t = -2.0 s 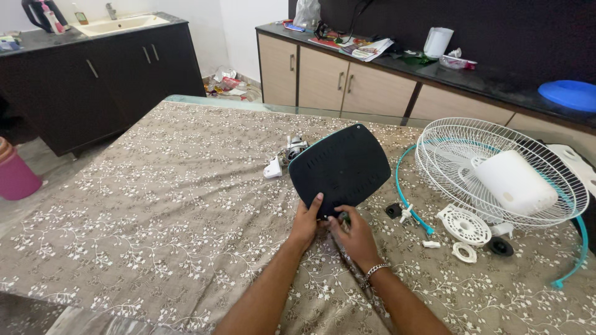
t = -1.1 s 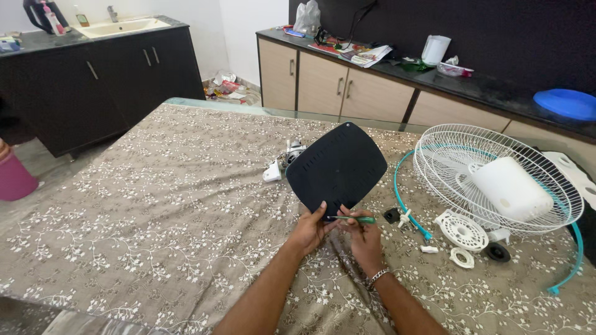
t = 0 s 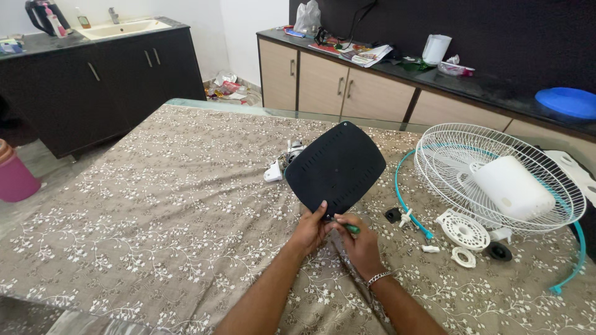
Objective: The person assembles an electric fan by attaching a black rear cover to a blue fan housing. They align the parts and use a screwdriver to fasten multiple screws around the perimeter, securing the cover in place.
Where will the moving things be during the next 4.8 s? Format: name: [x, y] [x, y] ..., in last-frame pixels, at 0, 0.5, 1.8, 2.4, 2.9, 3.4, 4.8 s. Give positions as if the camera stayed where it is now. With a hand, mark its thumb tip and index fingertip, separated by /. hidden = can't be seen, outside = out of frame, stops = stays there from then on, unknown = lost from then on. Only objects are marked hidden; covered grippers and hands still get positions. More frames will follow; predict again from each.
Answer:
left hand: [322, 202]/[331, 202] [326, 204]/[332, 202] [323, 204]/[326, 199] [322, 204]/[319, 196] [324, 203]/[333, 206] [324, 203]/[330, 202] [327, 205]/[322, 197]
right hand: [337, 228]/[342, 219] [337, 233]/[339, 217] [333, 236]/[332, 226] [333, 235]/[331, 222] [336, 238]/[337, 221] [339, 232]/[336, 214] [335, 234]/[337, 221]

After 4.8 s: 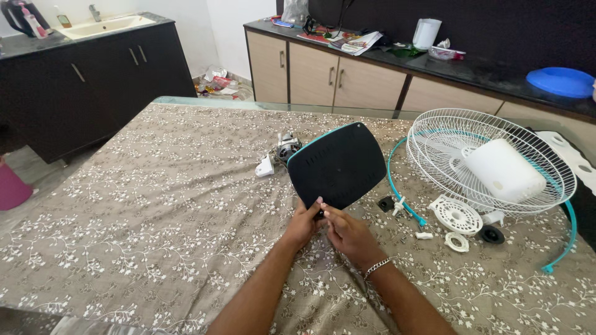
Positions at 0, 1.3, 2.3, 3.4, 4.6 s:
blue fan base with black cover: [336, 168] [338, 183] [337, 186] [326, 172] [318, 173]
green-handled screwdriver: hidden [408, 226] [403, 222] [376, 198] [387, 209]
left hand: [319, 199]/[315, 190] [307, 201]/[305, 187] [315, 212]/[301, 185] [324, 197]/[315, 188] [343, 195]/[344, 191]
right hand: [328, 227]/[329, 214] [409, 237]/[401, 230] [403, 231]/[399, 224] [365, 197]/[360, 193] [368, 203]/[367, 200]

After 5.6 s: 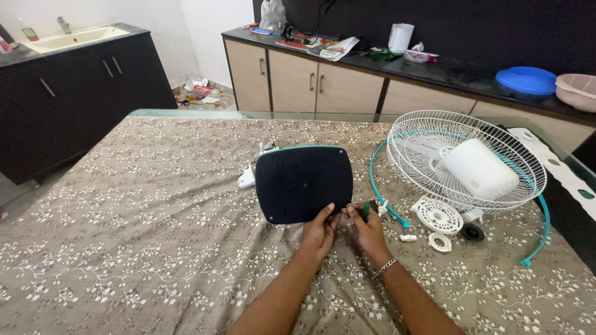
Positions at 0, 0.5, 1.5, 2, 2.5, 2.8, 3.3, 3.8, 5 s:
green-handled screwdriver: [365, 211] [362, 210] [357, 214] [355, 218] [369, 208] [375, 202] [373, 213] [368, 215] [359, 216]
right hand: [352, 210]/[349, 208] [350, 209]/[348, 209] [345, 215]/[350, 205] [343, 215]/[348, 207] [362, 205]/[361, 198] [369, 205]/[372, 189] [365, 208]/[373, 206] [355, 212]/[367, 211] [347, 218]/[361, 210]

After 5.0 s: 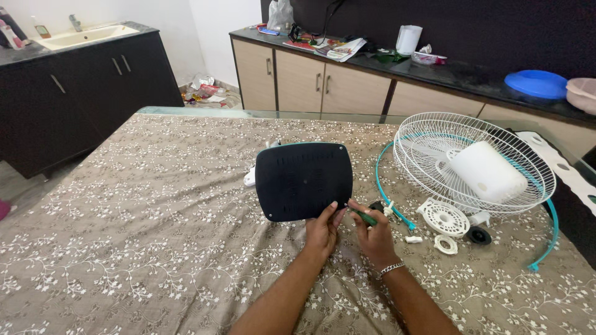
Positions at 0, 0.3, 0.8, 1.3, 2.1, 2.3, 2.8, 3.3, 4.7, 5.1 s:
right hand: [352, 217]/[366, 210] [350, 220]/[354, 213] [356, 220]/[358, 212] [352, 219]/[351, 210] [357, 219]/[357, 202] [353, 222]/[355, 208] [357, 223]/[354, 209] [357, 223]/[358, 204] [360, 220]/[366, 208] [354, 221]/[356, 213]

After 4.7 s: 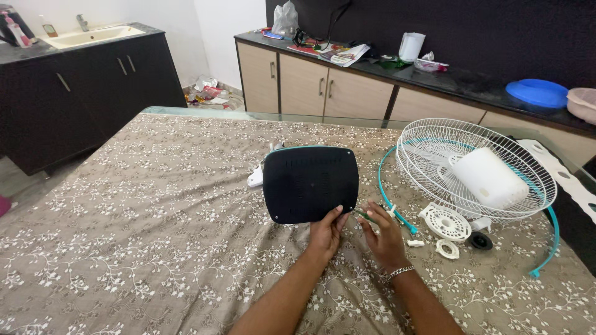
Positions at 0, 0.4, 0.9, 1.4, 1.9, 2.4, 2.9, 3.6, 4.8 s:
blue fan base with black cover: [310, 184] [313, 183] [313, 183] [309, 184] [309, 183] [316, 180] [344, 180] [323, 195] [329, 199]
green-handled screwdriver: [366, 216] [362, 216] [362, 217] [361, 216] [367, 220] [387, 209] [382, 210] [397, 234] [346, 208]
left hand: [340, 208]/[331, 198] [340, 209]/[331, 198] [340, 209]/[331, 198] [337, 208]/[330, 199] [337, 207]/[332, 200] [337, 205]/[331, 198] [323, 201]/[324, 197] [291, 197]/[288, 182] [293, 188]/[292, 177]
right hand: [363, 222]/[370, 210] [357, 222]/[359, 214] [356, 224]/[360, 216] [362, 225]/[360, 217] [358, 222]/[368, 217] [376, 205]/[378, 198] [368, 210]/[378, 194] [389, 247]/[393, 241] [330, 212]/[333, 212]

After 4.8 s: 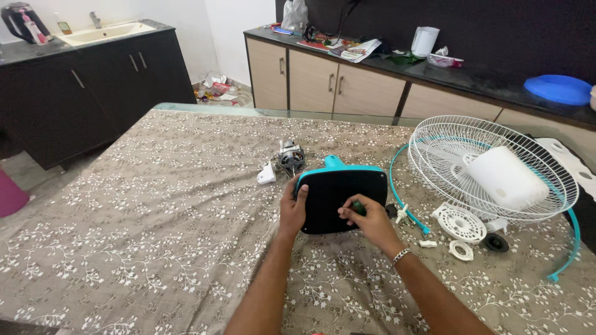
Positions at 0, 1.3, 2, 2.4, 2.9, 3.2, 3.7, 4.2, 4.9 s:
green-handled screwdriver: [359, 207] [327, 189] [341, 205] [338, 217] [345, 194] [332, 205] [327, 213] stops
left hand: [305, 185]/[304, 174] [301, 190]/[309, 181] [319, 190]/[309, 184] [316, 190]/[311, 179] [314, 191]/[310, 181] [312, 189]/[308, 183] [312, 191]/[306, 183] [313, 191]/[310, 184] [312, 190]/[313, 186]
right hand: [342, 211]/[344, 211] [312, 189]/[312, 189] [329, 201]/[329, 205] [349, 202]/[336, 212] [339, 197]/[338, 188] [327, 207]/[329, 199] [326, 213]/[321, 206] stops

